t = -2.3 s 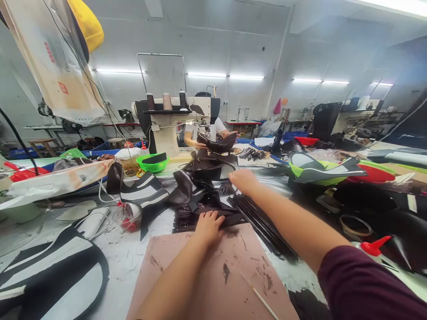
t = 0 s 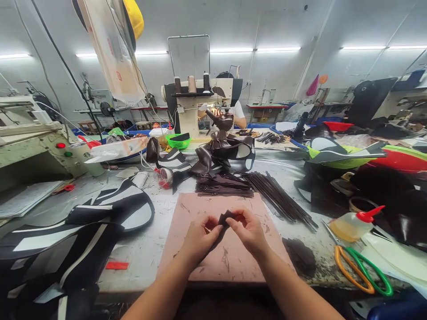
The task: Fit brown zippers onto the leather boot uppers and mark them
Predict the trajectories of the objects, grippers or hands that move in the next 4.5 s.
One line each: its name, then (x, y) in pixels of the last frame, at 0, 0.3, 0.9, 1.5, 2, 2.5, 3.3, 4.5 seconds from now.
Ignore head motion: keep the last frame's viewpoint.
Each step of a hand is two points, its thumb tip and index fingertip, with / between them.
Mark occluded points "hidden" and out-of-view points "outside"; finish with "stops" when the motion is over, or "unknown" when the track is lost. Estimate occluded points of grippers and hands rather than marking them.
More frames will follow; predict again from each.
brown zipper: (219, 231) (215, 244) (163, 228) (137, 258) (205, 247) (232, 239) (230, 248) (230, 258)
brown zipper: (222, 225) (220, 234) (191, 261) (209, 188) (227, 191) stops
left hand: (222, 224)/(219, 227) (224, 224)/(227, 228) (146, 207)/(146, 210) (159, 215)/(161, 202) (258, 239)/(256, 222) (235, 217)/(235, 219) (216, 217)/(223, 215) (197, 255)/(192, 264)
right hand: (229, 221)/(229, 216) (237, 231)/(228, 240) (211, 289)/(205, 299) (225, 175)/(225, 171) (263, 231)/(256, 223) (253, 218)/(250, 216) (242, 261)/(230, 250) (234, 270)/(224, 259)

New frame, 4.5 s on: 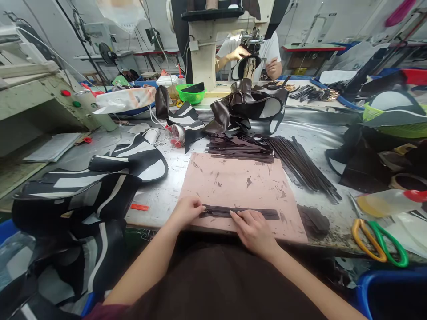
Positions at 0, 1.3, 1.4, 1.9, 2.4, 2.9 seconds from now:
brown zipper: (237, 212) (217, 218) stops
brown leather boot upper with buckle: (127, 160) (185, 159) (190, 169) (188, 164) (188, 158) (193, 178)
left hand: (204, 206)/(200, 213) (166, 189)/(183, 181) (189, 196)/(198, 187) (204, 183)/(208, 178) (179, 172)/(192, 163) (171, 167)/(170, 157)
right hand: (239, 222)/(230, 212) (220, 160)/(211, 147) (202, 161)/(202, 144) (192, 154)/(192, 160) (195, 150)/(197, 140) (203, 153)/(199, 159)

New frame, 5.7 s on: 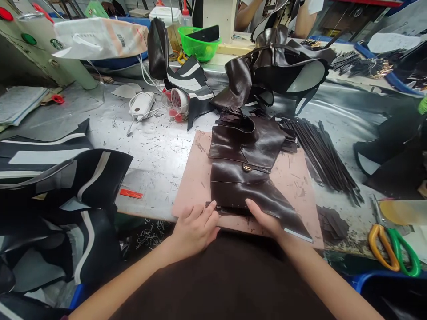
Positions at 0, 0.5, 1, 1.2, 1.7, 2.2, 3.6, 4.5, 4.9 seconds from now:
brown zipper: (237, 212) (243, 211) (244, 211) (251, 212) (262, 209) (271, 207) (283, 202) (275, 205) (282, 204)
brown leather boot upper with buckle: (246, 169) (249, 169) (247, 170) (247, 168) (247, 165) (247, 163) (245, 159) (243, 160) (247, 158)
scissors with yellow and green handles: (388, 238) (388, 238) (388, 238) (388, 238) (388, 238) (388, 238) (354, 269) (304, 255) (349, 257)
small brown zipper offcut: hidden hidden hidden hidden hidden hidden hidden (299, 210) (334, 212)
left hand: (216, 223)/(214, 214) (229, 229)/(227, 204) (232, 237)/(238, 213) (239, 239)/(242, 218) (244, 235)/(247, 218) (254, 237)/(260, 218) (275, 239)/(273, 206) (273, 238)/(273, 207) (272, 231)/(275, 206)
right hand: (244, 201)/(245, 190) (247, 205)/(248, 195) (259, 204)/(259, 187) (280, 200)/(273, 202) (272, 199)/(271, 190) (281, 200)/(282, 184) (335, 260)/(335, 238) (292, 240)/(282, 238) (346, 248)/(355, 237)

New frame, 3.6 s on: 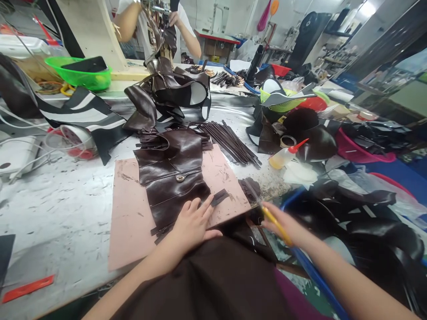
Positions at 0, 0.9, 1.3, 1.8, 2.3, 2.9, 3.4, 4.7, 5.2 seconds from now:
brown leather boot upper with buckle: (175, 178) (174, 179) (175, 176) (178, 175) (179, 178) (181, 178) (182, 178) (184, 259) (163, 260)
scissors with yellow and green handles: (272, 219) (244, 231) (273, 211) (279, 192) (279, 187) stops
small brown zipper offcut: hidden (228, 198) (251, 186) hidden hidden hidden hidden hidden hidden
left hand: (221, 232)/(213, 205) (220, 233)/(213, 206) (218, 227)/(214, 204) (214, 210)/(215, 201) (216, 206)/(215, 203) (220, 205)/(219, 208) (224, 230)/(217, 199) outside/(165, 314) unknown
right hand: (260, 220)/(258, 204) (229, 226)/(228, 228) (264, 207)/(267, 196) (278, 189)/(285, 186) (220, 201)/(215, 204) (221, 205)/(221, 206) (249, 212)/(246, 221) unknown

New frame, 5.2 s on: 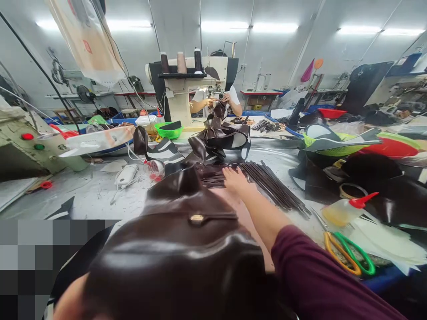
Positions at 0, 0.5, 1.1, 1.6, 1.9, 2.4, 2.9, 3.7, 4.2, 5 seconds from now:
brown zipper: hidden (265, 241) (194, 181) (195, 200) (194, 201) (228, 236) (223, 255) (209, 264) (207, 263) (206, 260)
brown leather boot upper with buckle: (212, 250) (200, 239) (219, 229) (214, 219) (212, 216) (220, 265) (231, 251) (229, 251) stops

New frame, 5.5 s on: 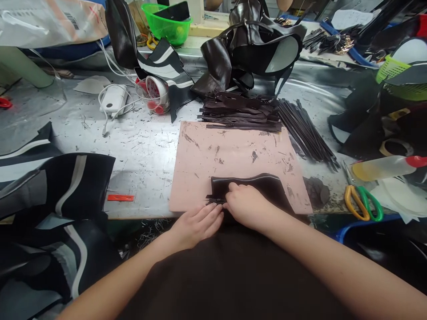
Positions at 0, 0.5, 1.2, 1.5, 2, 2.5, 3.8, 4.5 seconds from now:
brown zipper: (220, 200) (233, 198) (236, 203) (232, 201) (236, 200) (241, 201) stops
left hand: (211, 220)/(226, 218) (214, 219)/(227, 214) (222, 214)/(231, 207) (222, 211)/(224, 211) (222, 211)/(232, 200) (225, 216)/(235, 210) (247, 221)/(253, 209) (260, 222)/(264, 213)
right hand: (224, 204)/(231, 206) (248, 201)/(255, 206) (246, 210)/(250, 215) (239, 206)/(246, 215) (242, 204)/(245, 209) (248, 203)/(256, 208) (277, 207)/(281, 213) (283, 209)/(285, 215)

